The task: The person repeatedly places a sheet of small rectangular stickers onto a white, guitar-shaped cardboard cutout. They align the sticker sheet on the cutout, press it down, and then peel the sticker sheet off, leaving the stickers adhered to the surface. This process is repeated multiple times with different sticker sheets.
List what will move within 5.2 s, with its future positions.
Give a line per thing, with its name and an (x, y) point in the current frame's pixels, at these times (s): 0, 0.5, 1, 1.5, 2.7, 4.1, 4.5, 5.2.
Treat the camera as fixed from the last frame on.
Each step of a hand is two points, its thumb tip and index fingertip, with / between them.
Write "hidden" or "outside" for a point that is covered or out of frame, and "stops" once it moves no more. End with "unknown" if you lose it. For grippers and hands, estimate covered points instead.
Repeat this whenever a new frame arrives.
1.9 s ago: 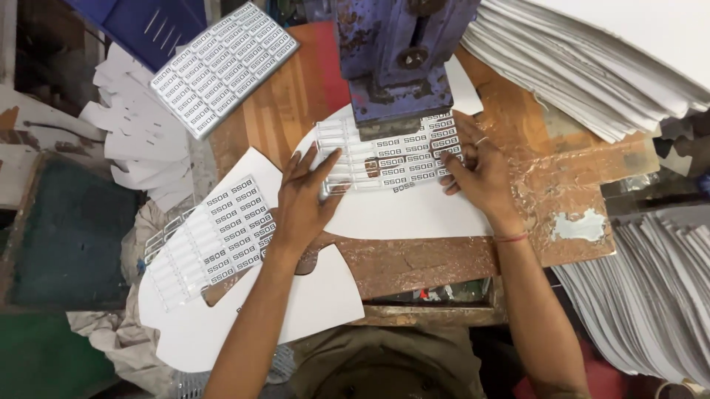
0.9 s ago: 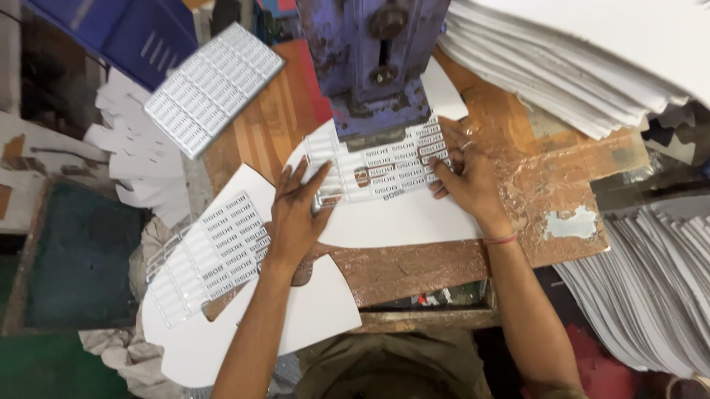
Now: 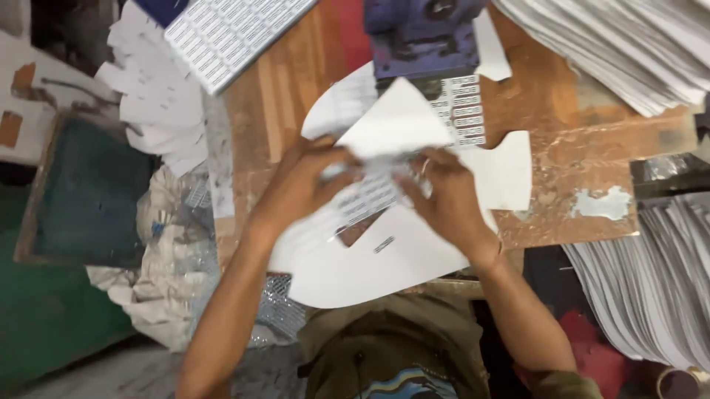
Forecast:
clear BOSS sticker sheet: (361, 199) (397, 278) (525, 169) (591, 200) (591, 200) (400, 123) (410, 82) (413, 83)
clear BOSS sticker sheet: (427, 111) (427, 111) (427, 111) (429, 114) (234, 220) stops
white guitar-shaped cutout: (366, 222) (375, 212) (134, 104) hidden hidden hidden hidden hidden
white guitar-shaped cutout: (444, 144) (444, 144) (444, 144) (416, 141) (253, 230) stops
white guitar-shaped cutout: outside outside outside outside (412, 145) (411, 149) (414, 145) (421, 138)
left hand: (359, 185)/(356, 167) (351, 181)/(348, 160) (208, 164)/(188, 147) (372, 91)/(349, 58) (397, 131)/(360, 69) (382, 160)/(358, 107) (382, 155)/(361, 108) (382, 151)/(363, 106)
right hand: (398, 186)/(406, 164) (458, 273)/(455, 272) (576, 180)/(580, 179) unknown

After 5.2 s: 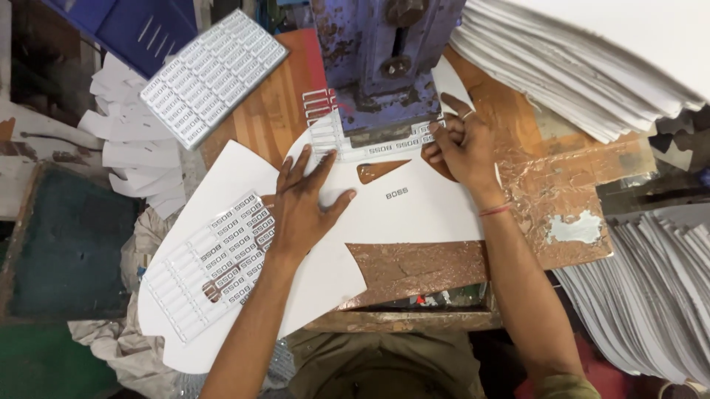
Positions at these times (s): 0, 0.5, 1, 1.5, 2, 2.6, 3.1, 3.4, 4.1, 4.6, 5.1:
clear BOSS sticker sheet: (375, 127) (376, 128) (373, 126) (373, 126) (373, 126) (373, 126) (288, 158) (257, 237) (324, 333) (378, 255) (378, 255)
clear BOSS sticker sheet: (213, 266) (213, 266) (230, 263) (350, 251) (345, 369) (502, 212) (509, 189) stops
white guitar-shaped cutout: (231, 277) (231, 277) (242, 272) (341, 260) (340, 264) (47, 160) hidden hidden hidden hidden hidden
white guitar-shaped cutout: (384, 181) (384, 180) (393, 179) (393, 179) (393, 179) (393, 179) (325, 212) (300, 281) (288, 261) (36, 194) hidden
left hand: (353, 191)/(332, 151) (353, 191)/(331, 150) (262, 202)/(238, 175) (320, 227)/(303, 207) (334, 207)/(315, 193) (260, 187)/(227, 170) (266, 193)/(255, 172) (233, 298)/(216, 277) (252, 287)/(207, 240) (222, 237)/(202, 219) (371, 181)/(373, 145)
right hand: (434, 124)/(444, 97) (434, 125)/(442, 99) (466, 159)/(472, 131) (383, 259)/(392, 206) (396, 355)/(382, 353) (559, 206)/(565, 203) (575, 202)/(601, 191) (345, 252)/(356, 201) (402, 300)/(395, 287) (463, 269)/(463, 247) (502, 282)/(509, 272)

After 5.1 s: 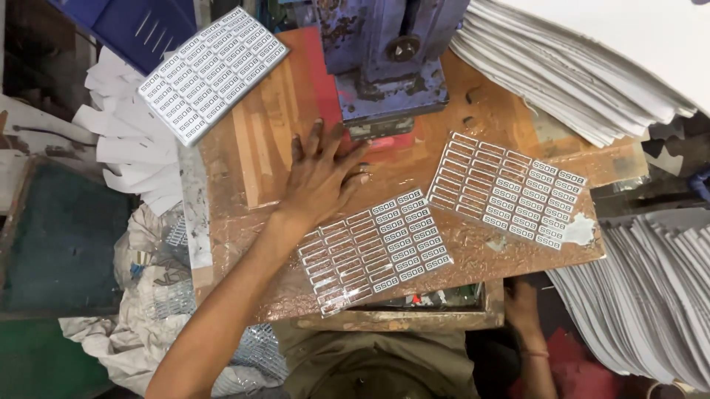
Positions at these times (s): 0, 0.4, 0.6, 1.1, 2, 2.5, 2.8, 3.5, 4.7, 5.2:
clear BOSS sticker sheet: (375, 252) (375, 252) (375, 252) (375, 252) (248, 287) stops
clear BOSS sticker sheet: (507, 190) (507, 190) (507, 190) (506, 187) (542, 214) (542, 214) (542, 214) (583, 224) (379, 152) (375, 148)
white guitar-shaped cutout: (616, 28) (616, 28) (616, 28) (616, 28) (445, 201) (397, 250) (373, 181) (382, 175) stops
left hand: (365, 179)/(368, 143) (369, 179)/(364, 143) (368, 178)/(363, 144) (351, 168)/(341, 148) (287, 249)/(279, 238) (370, 233)/(324, 165) (351, 161)/(321, 111) (369, 193)/(355, 153) (375, 216)/(360, 169) (361, 197)/(349, 154)
right hand: (496, 284)/(503, 273) (503, 287)/(504, 273) (502, 285)/(504, 270) (523, 232)/(538, 212) unknown

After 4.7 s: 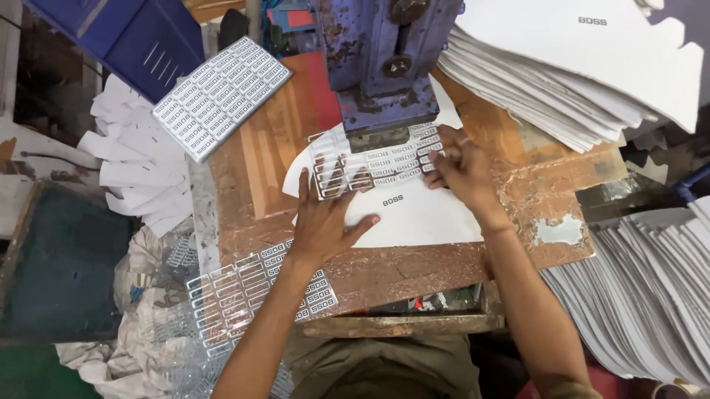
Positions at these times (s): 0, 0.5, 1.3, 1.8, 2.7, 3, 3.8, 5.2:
clear BOSS sticker sheet: (261, 294) (261, 294) (261, 294) (267, 282) (527, 200) (514, 198) (528, 209) (528, 209)
clear BOSS sticker sheet: (379, 158) (375, 155) (374, 156) (378, 158) (378, 158) (378, 158) (365, 164) (215, 276)
white guitar-shaped cutout: (380, 183) (380, 180) (379, 185) (381, 186) (381, 186) (381, 186) (368, 187) (236, 295)
white guitar-shaped cutout: (588, 33) (588, 33) (588, 33) (588, 33) (588, 33) (588, 33) (588, 33) (385, 187)
left hand: (378, 218)/(363, 175) (364, 200)/(352, 161) (363, 202)/(350, 162) (330, 237)/(317, 184) (311, 253)/(297, 232) (295, 208)/(262, 177) (327, 150)/(299, 127) (365, 170)/(333, 126)
right hand: (434, 158)/(440, 130) (433, 157)/(438, 123) (433, 158)/(439, 123) (453, 189)/(459, 157) (556, 209)/(567, 201) (555, 200)/(562, 199) (571, 141)/(642, 82) (421, 167)/(435, 127)

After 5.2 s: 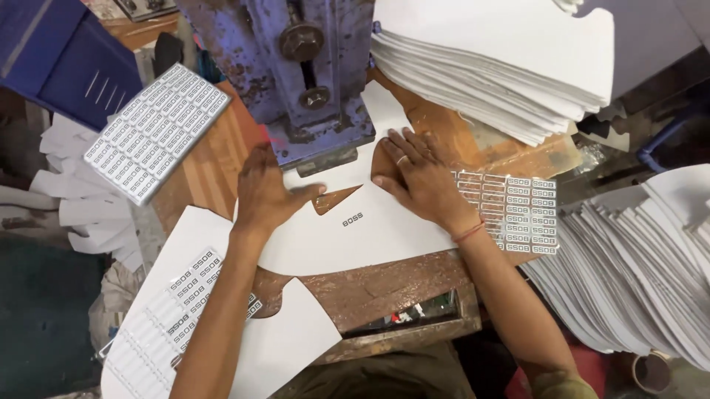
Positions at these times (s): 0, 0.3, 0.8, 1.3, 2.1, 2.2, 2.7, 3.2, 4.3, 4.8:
clear BOSS sticker sheet: (497, 213) (495, 213) (344, 213) (322, 143) (320, 149) (320, 147) (321, 148) (313, 146) stops
clear BOSS sticker sheet: (177, 321) (177, 321) (177, 321) (177, 321) (177, 321) (177, 321) (177, 321) (178, 325) (453, 206) (466, 209)
white guitar-shaped cutout: (205, 338) (205, 338) (205, 338) (205, 338) (205, 338) (205, 338) (205, 338) (189, 347) (280, 288) outside
white guitar-shaped cutout: (341, 207) (338, 206) (327, 206) (324, 206) (330, 201) (329, 202) (334, 204) (334, 198) stops
left hand: (322, 190)/(287, 147) (324, 207)/(299, 172) (332, 225)/(314, 182) (329, 221)/(302, 182) (330, 220)/(301, 178) (329, 220)/(301, 178) (330, 222)/(303, 180) (172, 314)/(146, 266) (234, 268)/(214, 233) (258, 203)/(228, 178)
right hand: (378, 183)/(388, 141) (497, 226)/(532, 205) (428, 222)/(426, 209) (375, 139)/(377, 134) (381, 139)/(380, 121) (381, 139)/(380, 120) (383, 141)/(382, 123) (431, 212)/(430, 198) (487, 211)/(496, 217) (513, 197)/(515, 187)

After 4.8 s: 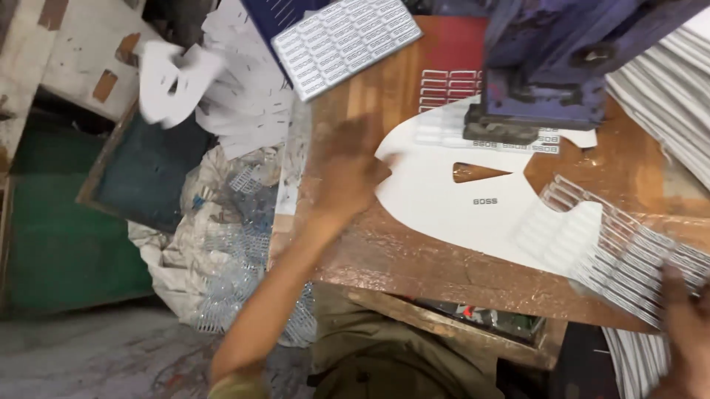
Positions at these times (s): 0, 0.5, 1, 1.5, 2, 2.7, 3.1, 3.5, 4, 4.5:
clear BOSS sticker sheet: (483, 116) (356, 124) (277, 187) stops
clear BOSS sticker sheet: (610, 253) (704, 290) (704, 290) (704, 290) (700, 273) (460, 215) (482, 224) (456, 206) (484, 142) (476, 148)
white guitar-shaped cutout: (479, 181) (400, 193) (281, 255) (280, 245) stops
white guitar-shaped cutout: hidden outside (673, 217) (463, 189) (475, 189) (466, 183) stops
left hand: (386, 158)/(370, 122) (346, 166)/(324, 123) (344, 196)/(341, 152) (447, 178)/(414, 114) (450, 175)/(427, 124) (440, 211)/(450, 161) (443, 209)/(447, 161) (447, 216)/(445, 165) (448, 212)/(435, 166) (438, 206)/(432, 163)
right hand: (669, 264)/(672, 253) outside (568, 293)/(561, 276) (507, 192)/(537, 147) (593, 260)/(645, 239) (506, 225)/(515, 196) (533, 223)/(540, 194) (527, 211)/(533, 185) (535, 157)/(547, 135) (531, 164)/(546, 137)

